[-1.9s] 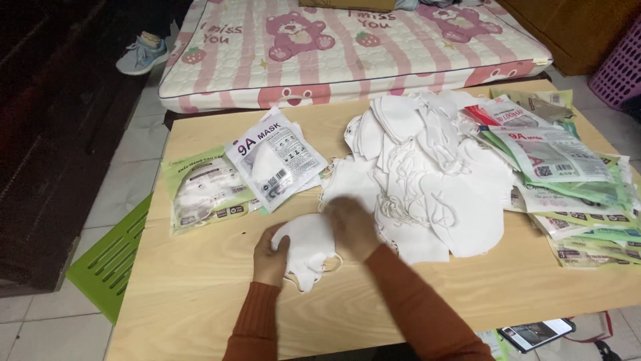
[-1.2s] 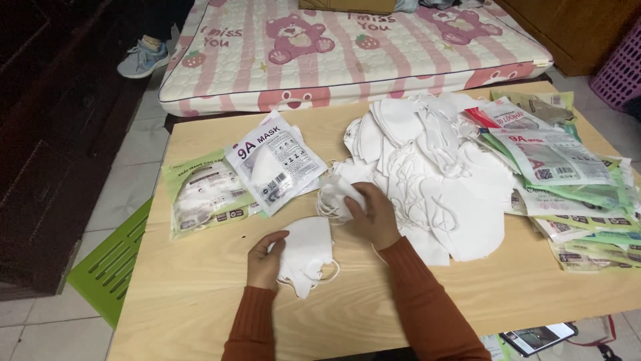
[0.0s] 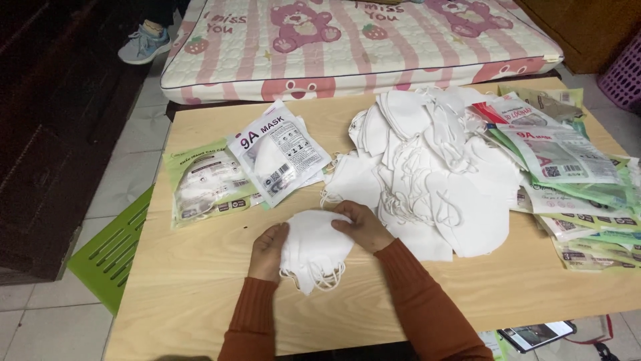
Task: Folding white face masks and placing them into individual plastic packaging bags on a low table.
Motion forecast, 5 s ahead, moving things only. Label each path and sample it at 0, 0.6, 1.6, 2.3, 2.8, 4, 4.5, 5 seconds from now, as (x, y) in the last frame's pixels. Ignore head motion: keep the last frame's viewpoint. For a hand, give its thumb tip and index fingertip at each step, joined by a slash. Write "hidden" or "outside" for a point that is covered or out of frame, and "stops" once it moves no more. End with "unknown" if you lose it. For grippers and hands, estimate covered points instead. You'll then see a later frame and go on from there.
white face mask: (353, 180) (353, 180) (352, 178) (325, 220) (313, 254) hidden hidden hidden
white face mask: hidden hidden hidden (355, 179) (353, 180) (310, 247) (311, 248) hidden
white face mask: hidden hidden hidden hidden hidden (354, 183) (353, 184) (303, 241)
right hand: (333, 224)/(333, 217) (323, 239)/(322, 226) (358, 198)/(355, 190) (342, 223)/(340, 201) (350, 208)/(352, 189) (359, 208)/(358, 197) (360, 205)/(359, 198) (324, 240)/(317, 233)

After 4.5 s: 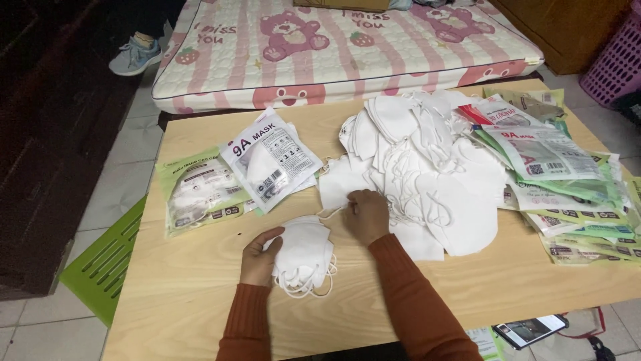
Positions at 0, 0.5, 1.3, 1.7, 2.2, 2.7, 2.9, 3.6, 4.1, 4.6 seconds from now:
stack of white face masks: (302, 254) (299, 257) (304, 256) (303, 257) (308, 270) (299, 255) (299, 256) (300, 253) (292, 250) (289, 238)
white face mask: (343, 186) (295, 244) (303, 250) (302, 251) hidden hidden hidden hidden hidden hidden
white face mask: hidden (342, 184) (340, 182) (338, 192) (310, 258) (304, 229) (304, 232) (300, 244) hidden hidden
left hand: (277, 239)/(277, 229) (281, 239)/(278, 234) (280, 240)/(281, 232) (280, 241)/(281, 233) (285, 236)/(289, 236) (265, 234)/(269, 233) (261, 227)/(271, 229) (269, 227)/(276, 227) (270, 234)/(266, 226) (240, 225)/(267, 215)
right hand: (350, 206)/(349, 199) (315, 241)/(308, 235) (339, 206)/(333, 198) (357, 187)/(353, 182) (303, 231)/(301, 226) (335, 215)/(335, 208) (330, 218)/(330, 214) (321, 226)/(321, 225) (299, 252)/(295, 208) (308, 253)/(312, 211)

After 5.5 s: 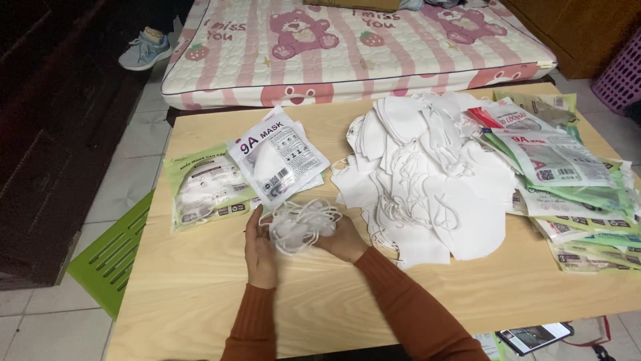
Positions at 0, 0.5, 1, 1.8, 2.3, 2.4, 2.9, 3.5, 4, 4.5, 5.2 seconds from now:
stack of white face masks: (301, 227) (303, 225) (302, 225) (305, 249) (291, 234) stops
left hand: (257, 242)/(258, 207) (261, 238)/(259, 207) (263, 239)/(260, 208) (300, 247)/(294, 234) (278, 231)/(280, 219) stops
right hand: (307, 239)/(310, 218) (307, 236)/(313, 215) (309, 238)/(313, 213) (312, 243)/(312, 215) (323, 226)/(317, 205) (324, 226)/(321, 195) (318, 225)/(313, 214) (318, 225)/(311, 215) (313, 233)/(315, 197) (318, 226)/(315, 211) (313, 234)/(311, 215)

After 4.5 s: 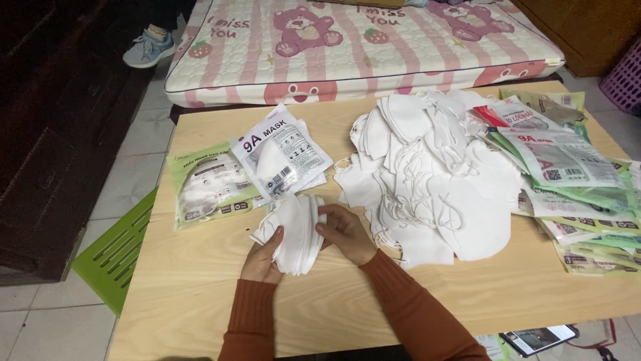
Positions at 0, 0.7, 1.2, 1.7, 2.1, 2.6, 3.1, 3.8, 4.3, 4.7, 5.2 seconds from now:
stack of white face masks: (292, 234) (292, 233) (293, 234) (293, 234) (293, 234) (295, 234) (293, 232) (305, 233) (312, 228) (312, 225) (307, 231)
left hand: (278, 231)/(283, 221) (278, 230)/(283, 220) (281, 231)/(284, 221) (280, 232)/(283, 220) (280, 231)/(284, 219) (283, 229)/(283, 218) (281, 227)/(284, 219) (303, 242)/(290, 217) (329, 255)/(284, 205) (325, 253)/(276, 205) (309, 246)/(301, 230)
right hand: (320, 226)/(317, 210) (315, 234)/(313, 215) (318, 230)/(315, 216) (321, 226)/(315, 213) (317, 238)/(315, 213) (323, 225)/(319, 209) (308, 246)/(307, 206) (313, 245)/(324, 188) (317, 246)/(318, 215) (316, 239)/(316, 216) (313, 244)/(320, 215)

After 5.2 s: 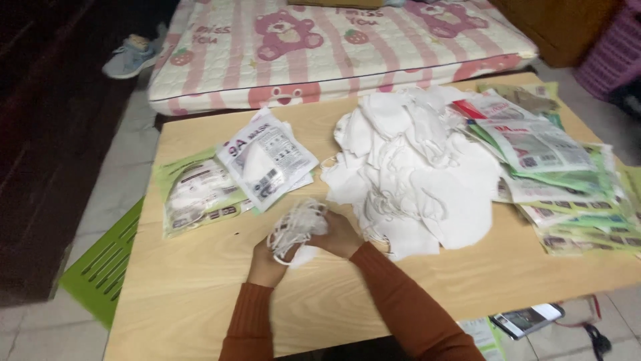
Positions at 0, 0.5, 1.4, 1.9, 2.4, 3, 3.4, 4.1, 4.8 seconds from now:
stack of white face masks: (297, 231) (287, 232) (244, 217) (289, 223) (363, 226) (364, 225) (367, 225) (324, 263) (325, 272)
plastic mask bag with red 9A print: (535, 145) (535, 145) (415, 228) (294, 292) (283, 276) (277, 272) (271, 257) (274, 279) (269, 282)
left hand: (300, 246)/(292, 230) (283, 244)/(279, 238) (255, 229)/(235, 225) (299, 245)/(265, 245) (339, 269)/(321, 236) (331, 272)/(322, 238) (314, 259)/(307, 246) (315, 258)/(305, 247) (298, 256)/(300, 256)
right hand: (304, 244)/(310, 215) (509, 168)/(509, 161) (376, 206)/(373, 196) (306, 233)/(300, 230) (368, 225)/(372, 211) (371, 228)/(370, 211) (374, 227)/(372, 212) (329, 261)/(328, 246) (325, 277)/(314, 267)

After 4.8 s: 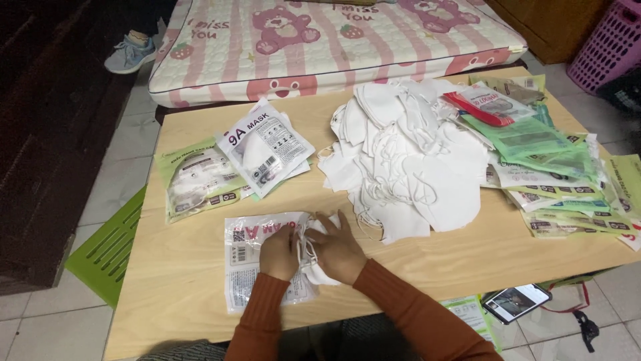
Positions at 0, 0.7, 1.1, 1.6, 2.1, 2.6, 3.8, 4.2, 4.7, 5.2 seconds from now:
stack of white face masks: (320, 251) (323, 240) (320, 246) (325, 252) (293, 249) (308, 288) (292, 239) (262, 201) (192, 178) (199, 180)
plastic mask bag with red 9A print: (266, 261) (269, 261) (271, 260) (275, 256) (291, 253) (323, 282) (299, 226) (276, 190) (207, 169) (213, 175)
left hand: (294, 235)/(295, 236) (296, 235)/(295, 227) (295, 234)/(295, 229) (305, 233)/(302, 227) (340, 257)/(337, 240) (316, 257)/(312, 231) (249, 214)/(257, 214) (208, 215)/(180, 212) (167, 231)/(145, 223) (281, 222)/(280, 212)
right hand: (320, 255)/(310, 247) (314, 271)/(306, 261) (323, 249)/(325, 223) (322, 250)/(327, 236) (323, 248)/(323, 257) (337, 229)/(332, 225) (332, 225)/(332, 219) (309, 211)/(315, 201) (245, 176)/(254, 155) (385, 181)/(385, 172)

